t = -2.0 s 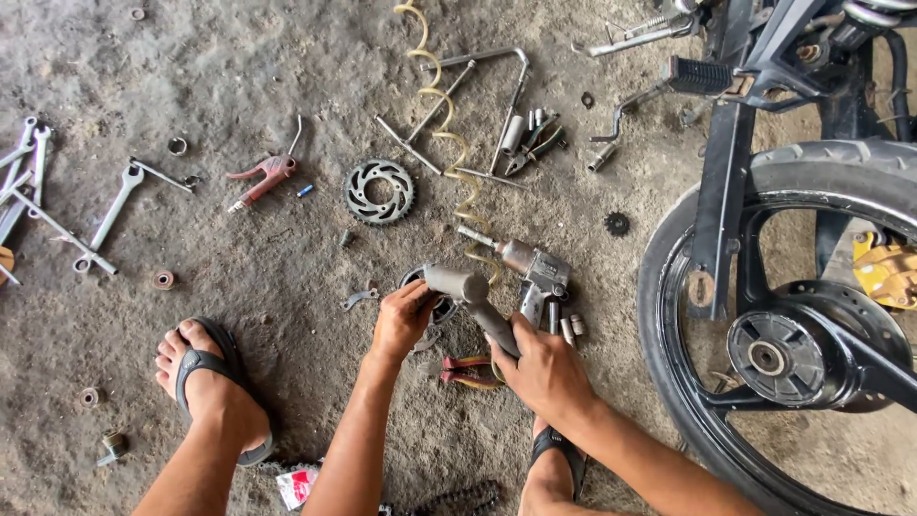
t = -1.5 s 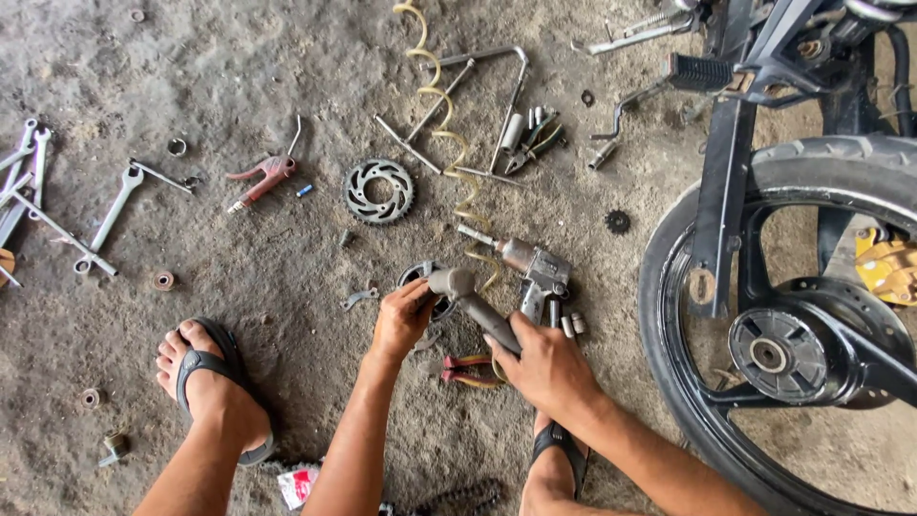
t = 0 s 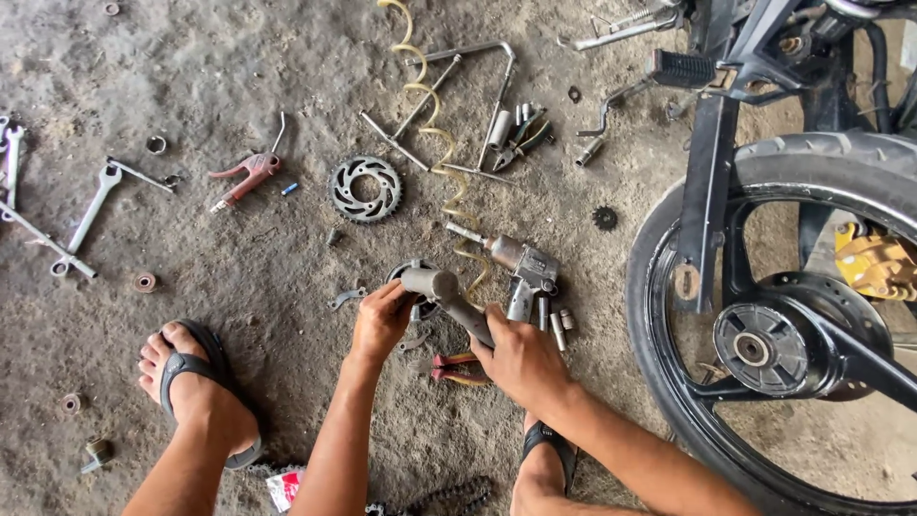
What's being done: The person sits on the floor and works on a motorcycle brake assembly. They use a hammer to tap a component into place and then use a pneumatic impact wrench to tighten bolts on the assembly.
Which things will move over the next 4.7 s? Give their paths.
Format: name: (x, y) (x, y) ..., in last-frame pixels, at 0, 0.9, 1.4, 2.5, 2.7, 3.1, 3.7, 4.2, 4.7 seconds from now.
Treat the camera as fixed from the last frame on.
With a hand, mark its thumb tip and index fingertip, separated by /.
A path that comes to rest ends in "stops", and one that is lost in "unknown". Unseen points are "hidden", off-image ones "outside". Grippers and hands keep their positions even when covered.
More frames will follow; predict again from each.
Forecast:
right hand: (474, 336)/(485, 315) (483, 342)/(499, 317) (475, 341)/(487, 325) (480, 336)/(496, 314) (474, 339)/(488, 316) (481, 340)/(491, 315) (472, 337)/(489, 322) (478, 339)/(494, 315) (486, 341)/(506, 315)

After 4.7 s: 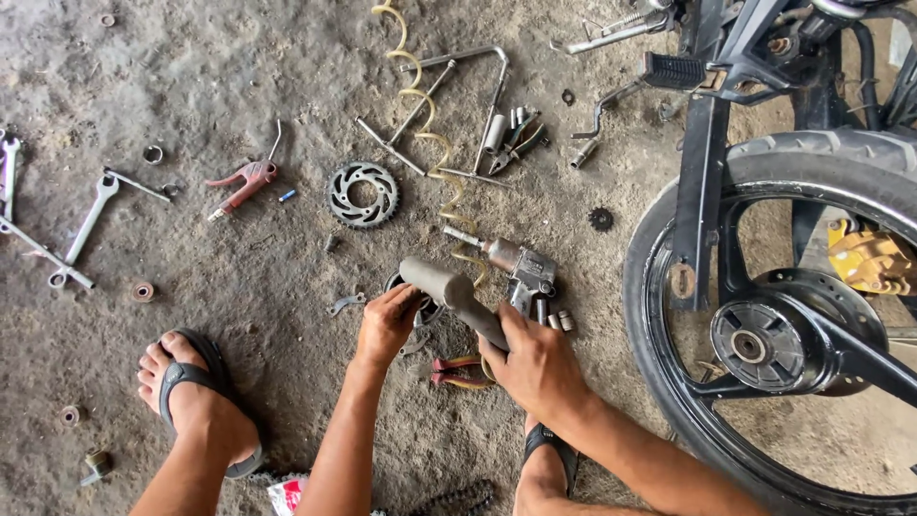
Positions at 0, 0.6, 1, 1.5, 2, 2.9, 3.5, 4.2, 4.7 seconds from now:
metal T-shaped hammer: (470, 311) (458, 314) (456, 315) (452, 313) (458, 312) (460, 320) (475, 376) (458, 426) (432, 420)
black-handled screwdriver: hidden hidden hidden hidden hidden hidden (358, 270) (346, 309) (346, 309)
round metal sprocket hub: (415, 298) (415, 298) (415, 298) (415, 298) (415, 298) (415, 298) (415, 298) (409, 294) (496, 356)
left hand: (420, 298)/(426, 291) (417, 298)/(421, 290) (414, 299)/(419, 293) (412, 297)/(417, 296) (409, 298)/(415, 293) (407, 299)/(412, 304) (356, 267)/(354, 258) (427, 308)/(395, 262) (450, 326)/(498, 306)
right hand: (481, 342)/(499, 315) (481, 345)/(490, 319) (477, 344)/(486, 324) (474, 338)/(481, 321) (472, 339)/(483, 320) (465, 337)/(480, 316) (494, 397)/(503, 399) (480, 411)/(483, 402) (517, 391)/(527, 351)

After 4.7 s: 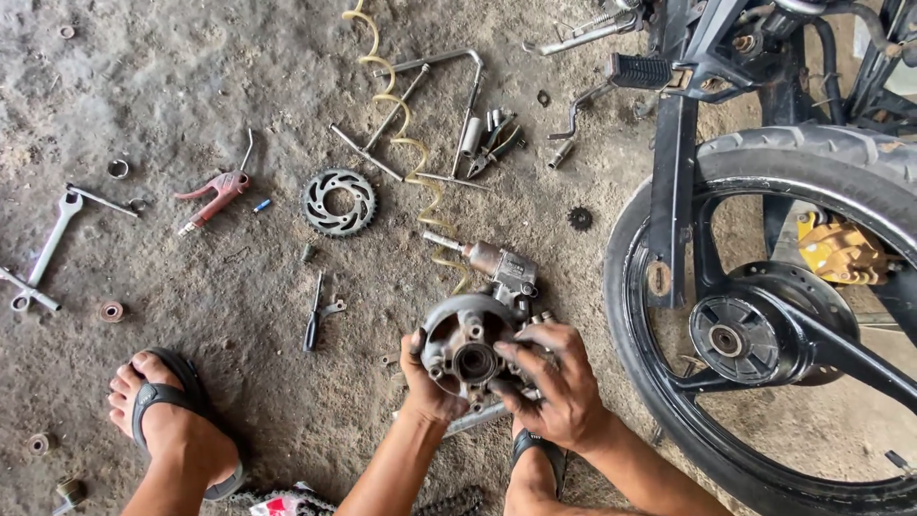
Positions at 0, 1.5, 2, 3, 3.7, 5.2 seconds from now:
round metal sprocket hub: (471, 353) (492, 366) (492, 363) (489, 356) (490, 367) (470, 334)
left hand: (427, 325)/(476, 302) (451, 328)/(502, 332) (451, 328)/(501, 336) (451, 321)/(507, 335) (453, 329)/(492, 338) (450, 303)/(473, 319)
right hand: (494, 386)/(502, 346) (516, 404)/(516, 379) (514, 393)/(519, 369) (504, 376)/(517, 355) (503, 417)/(512, 387) (515, 347)/(511, 329)

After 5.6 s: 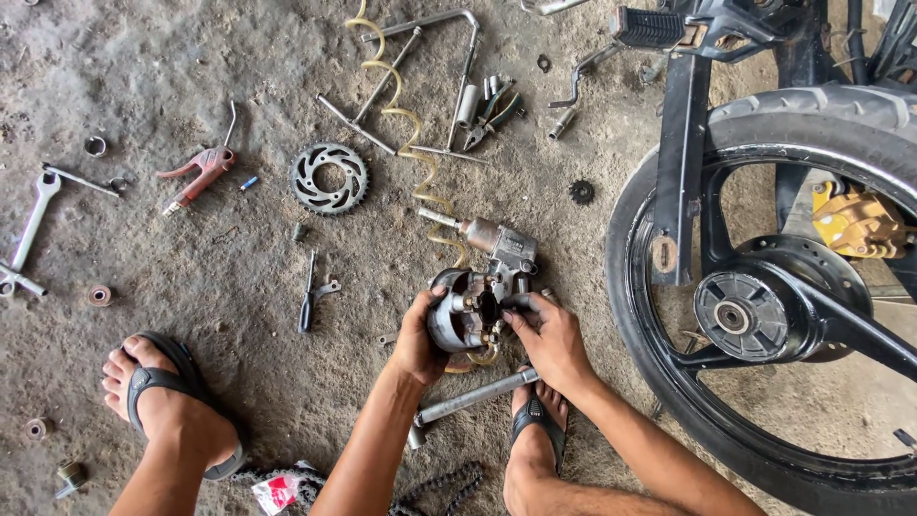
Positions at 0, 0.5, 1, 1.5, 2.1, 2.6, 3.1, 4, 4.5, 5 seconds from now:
left hand: (438, 283)/(461, 294) (426, 282)/(450, 287) (452, 297)/(458, 299) (451, 298)/(456, 290) (457, 295)/(445, 276) (468, 297)/(451, 266) (458, 292)/(449, 271) (454, 294)/(442, 271) (444, 288)/(439, 269) (444, 284)/(427, 262)
right hand: (509, 317)/(507, 308) (528, 294)/(519, 295) (508, 285)/(509, 300) (516, 284)/(514, 284) (488, 310)/(490, 307) (495, 296)/(499, 322) (490, 313)/(495, 307) (483, 316)/(491, 310) (518, 295)/(504, 304) (486, 326)/(490, 341)

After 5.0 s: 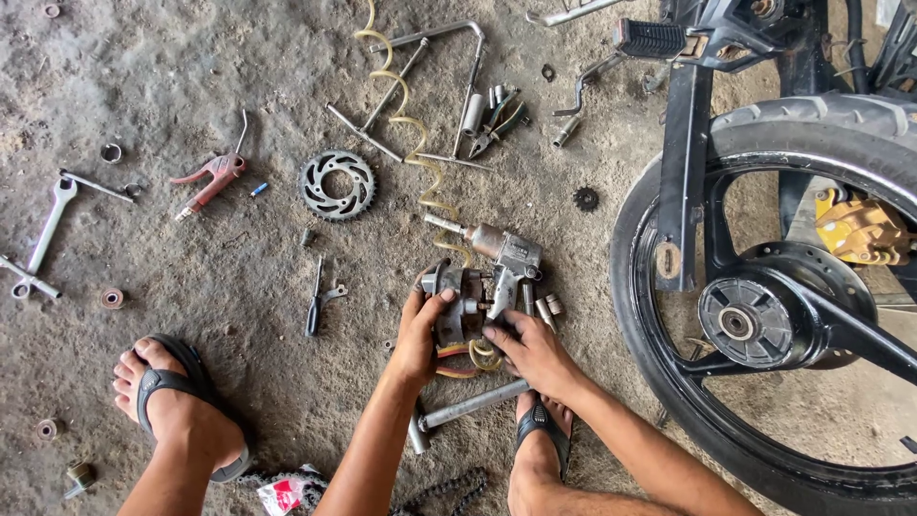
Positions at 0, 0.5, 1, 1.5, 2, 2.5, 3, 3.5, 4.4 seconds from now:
round metal sprocket hub: (458, 305) (452, 301) (430, 298) (368, 300) (401, 309) (398, 264) stops
pneumatic impact wrench: (512, 251) (512, 251) (512, 251) (512, 251) (512, 251) (512, 251) (506, 248) (525, 220) (522, 213)
yellow coiled air hose: (410, 120) (410, 120) (410, 120) (410, 120) (410, 120) (410, 120) (410, 120) (422, 104) (386, 37)
left hand: (450, 290)/(433, 268) (442, 293)/(431, 271) (407, 272)/(426, 264) (341, 276)/(356, 275) (368, 293)/(382, 287) (358, 266)/(356, 260) (431, 287)/(436, 279) (423, 284)/(427, 280) (437, 277)/(442, 271)
right hand: (491, 332)/(495, 346) (488, 333)/(492, 328) (495, 313)/(491, 317) (437, 305)/(450, 288) (416, 317)/(415, 311) (425, 310)/(425, 297) (491, 337)/(503, 325) (548, 255)/(556, 251) (544, 238)/(554, 248)

